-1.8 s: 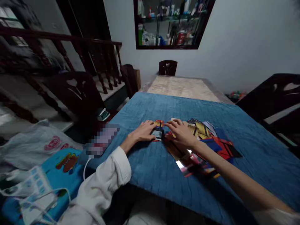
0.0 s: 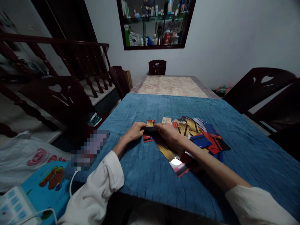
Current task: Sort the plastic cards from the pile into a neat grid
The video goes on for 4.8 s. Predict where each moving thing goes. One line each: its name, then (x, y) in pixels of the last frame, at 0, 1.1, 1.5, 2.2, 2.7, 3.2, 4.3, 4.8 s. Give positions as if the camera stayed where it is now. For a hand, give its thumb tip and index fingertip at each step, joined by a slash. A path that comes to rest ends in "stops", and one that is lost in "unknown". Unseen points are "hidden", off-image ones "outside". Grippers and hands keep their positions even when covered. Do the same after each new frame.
silver card: (150, 129) (153, 124) (155, 116) (155, 103) stops
left hand: (143, 130)/(149, 130) (146, 124)/(153, 120) (148, 117)/(153, 111) (151, 107)/(154, 102) (150, 106)/(152, 103) (150, 106)/(152, 105) (150, 108)/(153, 104) (152, 116)/(155, 110)
right hand: (159, 129)/(152, 129) (160, 129)/(156, 119) (162, 120)/(158, 111) (158, 108)/(158, 102) (158, 107)/(158, 103) (158, 107)/(158, 105) (159, 107)/(158, 102) (158, 118)/(155, 112)

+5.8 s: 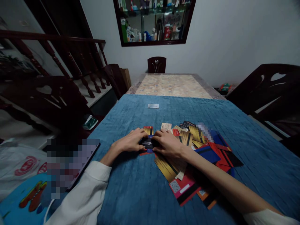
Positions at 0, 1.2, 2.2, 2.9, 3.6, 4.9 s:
black card with white text: (148, 142) (153, 131) (156, 124) (157, 125) (156, 123) (155, 101)
left hand: (146, 149)/(151, 138) (148, 132)/(153, 131) (154, 126)/(156, 123) (151, 127)/(152, 125) (151, 128)/(152, 116) (150, 105)/(153, 99)
right hand: (153, 150)/(152, 142) (164, 135)/(154, 129) (162, 124)/(156, 123) (161, 131)/(160, 121) (165, 127)/(159, 121) (160, 104)/(157, 100)

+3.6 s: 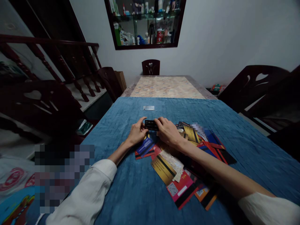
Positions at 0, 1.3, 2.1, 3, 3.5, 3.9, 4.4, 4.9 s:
black card with white text: (151, 125) (150, 104) stops
left hand: (147, 130)/(147, 118) (145, 108)/(148, 101) (144, 105)/(146, 103) (143, 105)/(144, 103) (145, 117)/(146, 114) (145, 132)/(145, 132) (147, 154)/(142, 146) (143, 151)/(143, 145)
right hand: (160, 129)/(154, 123) (155, 107)/(152, 102) (153, 104)/(151, 103) (155, 105)/(153, 102) (154, 117)/(149, 115) (150, 139)/(144, 134) (151, 149)/(145, 141) (151, 149)/(147, 140)

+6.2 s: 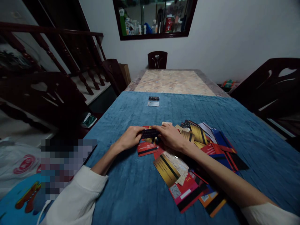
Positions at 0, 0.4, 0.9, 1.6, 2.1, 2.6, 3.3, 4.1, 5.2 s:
blue card with white text: (150, 133) (149, 132) (150, 130) (152, 126) (151, 117) stops
gold card with black stripe: (148, 141) (148, 141) (148, 141) (148, 141) (148, 141) (148, 141) (148, 141) (148, 141) (151, 134)
left hand: (141, 134)/(150, 132) (141, 132)/(147, 131) (143, 133)/(148, 123) (145, 131)/(150, 118) (146, 123)/(148, 115) (147, 119)/(149, 113) (146, 120)/(148, 114) (148, 120)/(147, 116) (150, 137)/(147, 134)
right hand: (160, 135)/(151, 128) (159, 135)/(152, 127) (159, 133)/(155, 126) (159, 131)/(156, 121) (157, 122)/(156, 115) (156, 119)/(156, 114) (156, 120)/(156, 116) (158, 120)/(155, 114) (157, 137)/(149, 130)

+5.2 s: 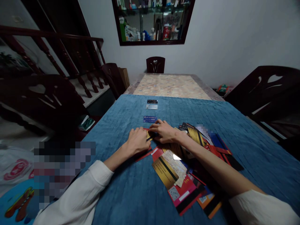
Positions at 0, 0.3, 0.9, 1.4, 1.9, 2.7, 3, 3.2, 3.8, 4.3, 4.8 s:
gold card with black stripe: (150, 136) (150, 136) (149, 132) (146, 131) (147, 130) (148, 125) (151, 123) (153, 121) (165, 114) (168, 110) (167, 108)
left hand: (149, 140)/(146, 136) (149, 141)/(146, 138) (145, 135)/(143, 141) (138, 132)/(146, 133) (138, 131)/(144, 130) (142, 129)/(146, 118) (144, 128)/(147, 119) (146, 127)/(150, 117) (158, 120)/(160, 113) (162, 115)/(163, 109) (163, 112)/(163, 108)
right hand: (156, 139)/(148, 133) (155, 139)/(148, 134) (153, 132)/(149, 133) (156, 131)/(149, 128) (153, 134)/(149, 123) (156, 129)/(151, 122) (158, 127)/(153, 120) (160, 126)/(155, 119) (170, 120)/(167, 113) (173, 114)/(171, 110) (172, 111)/(170, 109)

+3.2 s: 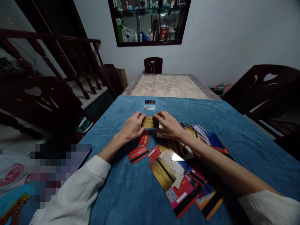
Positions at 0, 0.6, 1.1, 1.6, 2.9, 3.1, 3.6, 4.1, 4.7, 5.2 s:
gold card with black stripe: (150, 122) (162, 115) (166, 110) (165, 108) stops
red card with black stripe: (139, 154) (139, 154) (139, 154) (139, 154) (139, 154) (139, 154) (139, 154) (139, 154) (143, 150) (143, 141)
left hand: (143, 128)/(147, 118) (156, 121)/(157, 114) (160, 115)/(160, 110) (160, 112)/(161, 109) (159, 110)/(159, 109) (157, 111)/(159, 108) (147, 128)/(147, 124) (141, 156)/(137, 148) (142, 152)/(141, 145) (137, 142)/(139, 143)
right hand: (157, 127)/(153, 119) (168, 120)/(164, 113) (171, 114)/(169, 111) (169, 111)/(168, 109) (168, 111)/(166, 109) (168, 111)/(166, 106) (155, 123)/(152, 120) (144, 154)/(141, 144) (145, 154)/(144, 146) (146, 142)/(147, 141)

